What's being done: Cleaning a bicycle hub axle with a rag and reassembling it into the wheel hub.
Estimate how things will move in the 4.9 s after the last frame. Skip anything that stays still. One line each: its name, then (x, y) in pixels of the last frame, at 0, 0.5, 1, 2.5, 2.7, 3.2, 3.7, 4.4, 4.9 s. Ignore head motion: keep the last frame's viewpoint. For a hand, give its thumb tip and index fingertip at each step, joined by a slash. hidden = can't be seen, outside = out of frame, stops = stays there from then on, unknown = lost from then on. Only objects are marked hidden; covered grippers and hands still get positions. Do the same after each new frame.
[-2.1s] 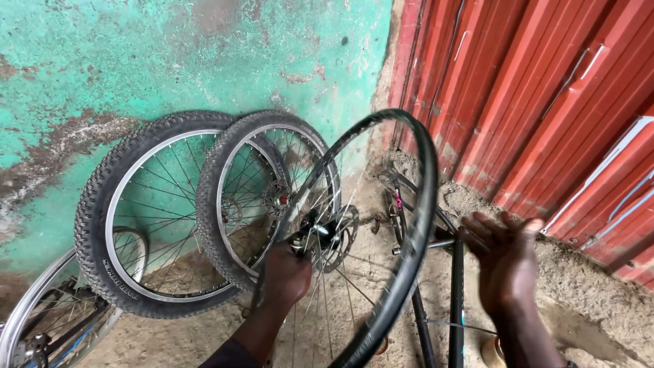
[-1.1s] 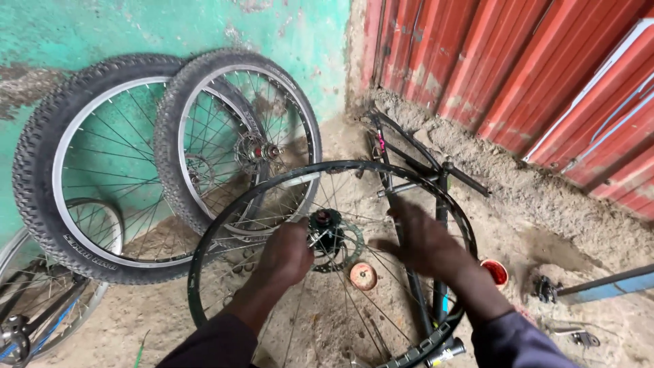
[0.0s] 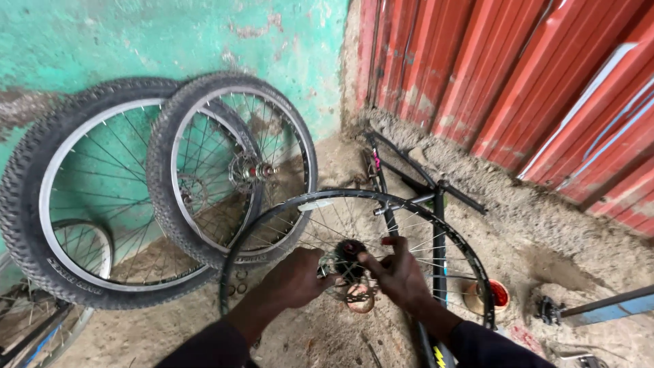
black bicycle wheel without tire: (352, 266) (367, 283) (359, 279) stops
dark metal hub axle: (324, 268) (336, 273) (332, 285) (326, 306) stops
left hand: (334, 282)/(315, 276) (345, 278)/(344, 285) (331, 266)/(346, 267) (327, 289)/(337, 294) (328, 290)/(339, 295) (328, 290)/(338, 297) (330, 292)/(339, 298) (331, 289)/(342, 297) (329, 286)/(342, 296)
right hand: (361, 259)/(386, 247) (380, 292)/(390, 284) (372, 291)/(379, 269) (363, 281)/(368, 288) (359, 281)/(366, 282) (374, 302)/(366, 290) (366, 298)/(366, 284) (370, 310)/(365, 283) (366, 313)/(361, 291)

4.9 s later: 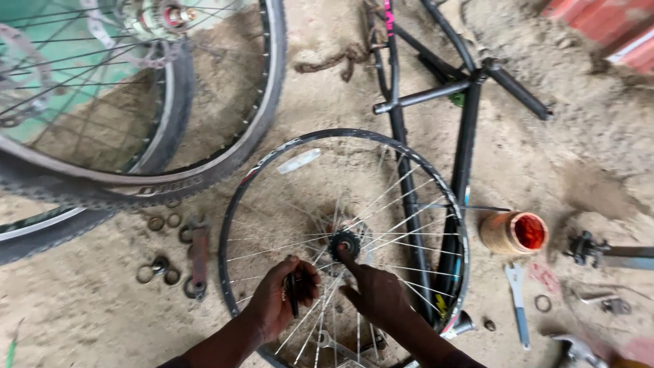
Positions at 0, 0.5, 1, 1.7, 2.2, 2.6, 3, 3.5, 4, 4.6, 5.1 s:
dark metal hub axle: (292, 291) (340, 274) (327, 293) (296, 287) (290, 290) (292, 291) (292, 293) (292, 293) (292, 295) (292, 297) (290, 301)
left hand: (294, 257)/(313, 273) (342, 238)/(362, 256) (332, 255)/(351, 274) (304, 257)/(313, 273) (299, 260)/(310, 279) (301, 261)/(311, 280) (301, 263)/(312, 281) (301, 263)/(312, 283) (302, 265)/(312, 285) stops
right hand: (348, 287)/(344, 254) (495, 256)/(532, 227) (500, 260)/(528, 234) (347, 275)/(349, 253) (351, 275)/(352, 255) (346, 279)/(348, 255) (342, 283)/(341, 253) (351, 269)/(351, 248) (362, 261)/(349, 242) (365, 265)/(354, 251) (355, 271)/(351, 252)

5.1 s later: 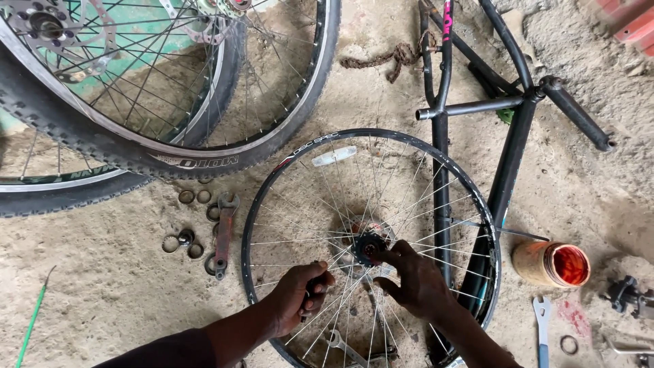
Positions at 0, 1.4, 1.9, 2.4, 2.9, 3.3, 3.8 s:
right hand: (375, 275)/(373, 254) (362, 279)/(367, 261) (365, 280)/(369, 262) (367, 276)/(373, 242) (358, 279)/(374, 237) (340, 287)/(361, 234) (351, 289)/(373, 249)

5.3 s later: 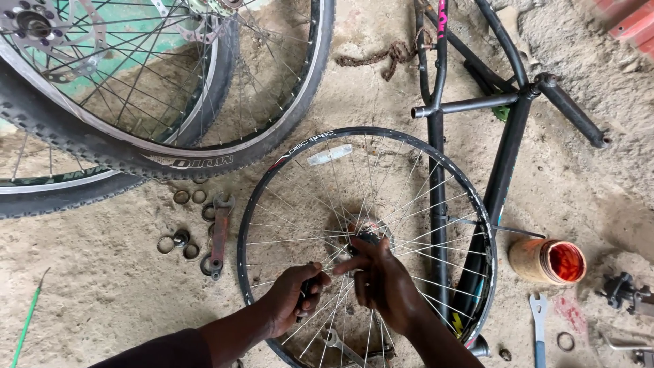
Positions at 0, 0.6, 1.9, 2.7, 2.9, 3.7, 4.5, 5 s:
black bicycle wheel without tire: (366, 246) (366, 246) (366, 246) (339, 235) (316, 255) (288, 254) (351, 223) (271, 182)
dark metal hub axle: (305, 292) (306, 281) (328, 274) (277, 238) (246, 228) (180, 135) hidden hidden
small ball bearing ring: hidden hidden (327, 278) (272, 246) (238, 234) hidden outside (401, 207)
left hand: (316, 265)/(326, 285) (316, 254)/(324, 274) (329, 245)/(346, 252) (241, 187)/(298, 186) (222, 170)/(261, 139) (85, 71)/(138, 36) (336, 234)/(276, 258) (264, 221)/(266, 244)
right hand: (391, 237)/(350, 239) (385, 269)/(362, 255) (537, 265)/(541, 262) (581, 225)/outside (520, 163)/outside unknown

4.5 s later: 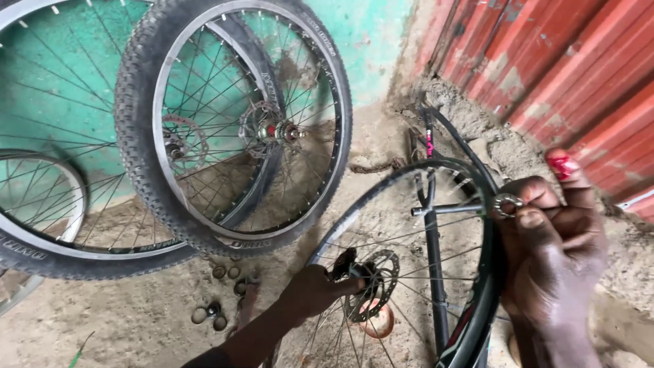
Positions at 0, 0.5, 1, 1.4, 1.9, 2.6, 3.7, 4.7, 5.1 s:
black bicycle wheel without tire: (368, 281) (307, 251) (290, 269) (288, 271) (292, 276) (291, 278) (296, 281) (286, 281) (287, 281)
dark metal hub axle: hidden hidden (279, 318) (280, 316) (285, 328) (281, 323) (286, 330) (278, 331) (278, 333)
small ball bearing ring: (507, 204) (401, 253) (343, 279) (333, 274) (334, 271) (337, 274) hidden hidden hidden
left hand: (360, 283)/(318, 300) (307, 275)/(307, 295) (286, 285)/(288, 299) (282, 289)/(282, 295) (289, 291)/(288, 303) (289, 294)/(285, 310) (299, 295)/(296, 317) (286, 297)/(297, 314) (288, 297)/(297, 318)
right hand: (527, 214)/(555, 153) (405, 275)/(421, 249) (348, 286)/(361, 258) (337, 280)/(351, 252) (334, 282)/(350, 257) (358, 279)/(359, 256) (359, 308)/(337, 266) (372, 299)/(335, 265) (376, 289)/(331, 264)

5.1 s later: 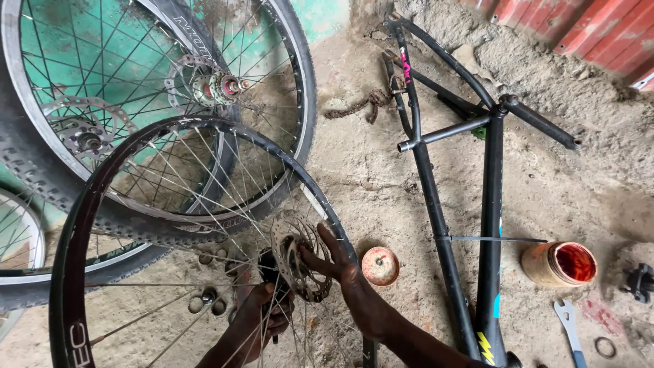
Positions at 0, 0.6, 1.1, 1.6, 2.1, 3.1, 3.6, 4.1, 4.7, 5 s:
black bicycle wheel without tire: (278, 262) (281, 260) (290, 260) (288, 257) (284, 260) (295, 252) (303, 239) (307, 238) (309, 237) (313, 245)
dark metal hub axle: (273, 319) (273, 317) (278, 315) (277, 312) (275, 315) (287, 310) (304, 284) (300, 289) (305, 289) (311, 286)
left hand: (276, 281)/(290, 299) (279, 277)/(289, 297) (284, 281)/(284, 304) (283, 274)/(291, 295) (281, 276)/(290, 297) (293, 272)/(302, 293) (306, 255)/(313, 279) (306, 255)/(308, 258) (306, 258)/(314, 277) (311, 261)/(323, 271)
right hand: (351, 266)/(305, 243) (336, 289)/(305, 249) (335, 311)/(312, 262) (357, 277)/(313, 249) (379, 249)/(315, 249) (382, 249)/(376, 236) (533, 285)/(572, 265) (531, 300)/(548, 264) (527, 279)/(563, 257) (486, 263)/(484, 242)

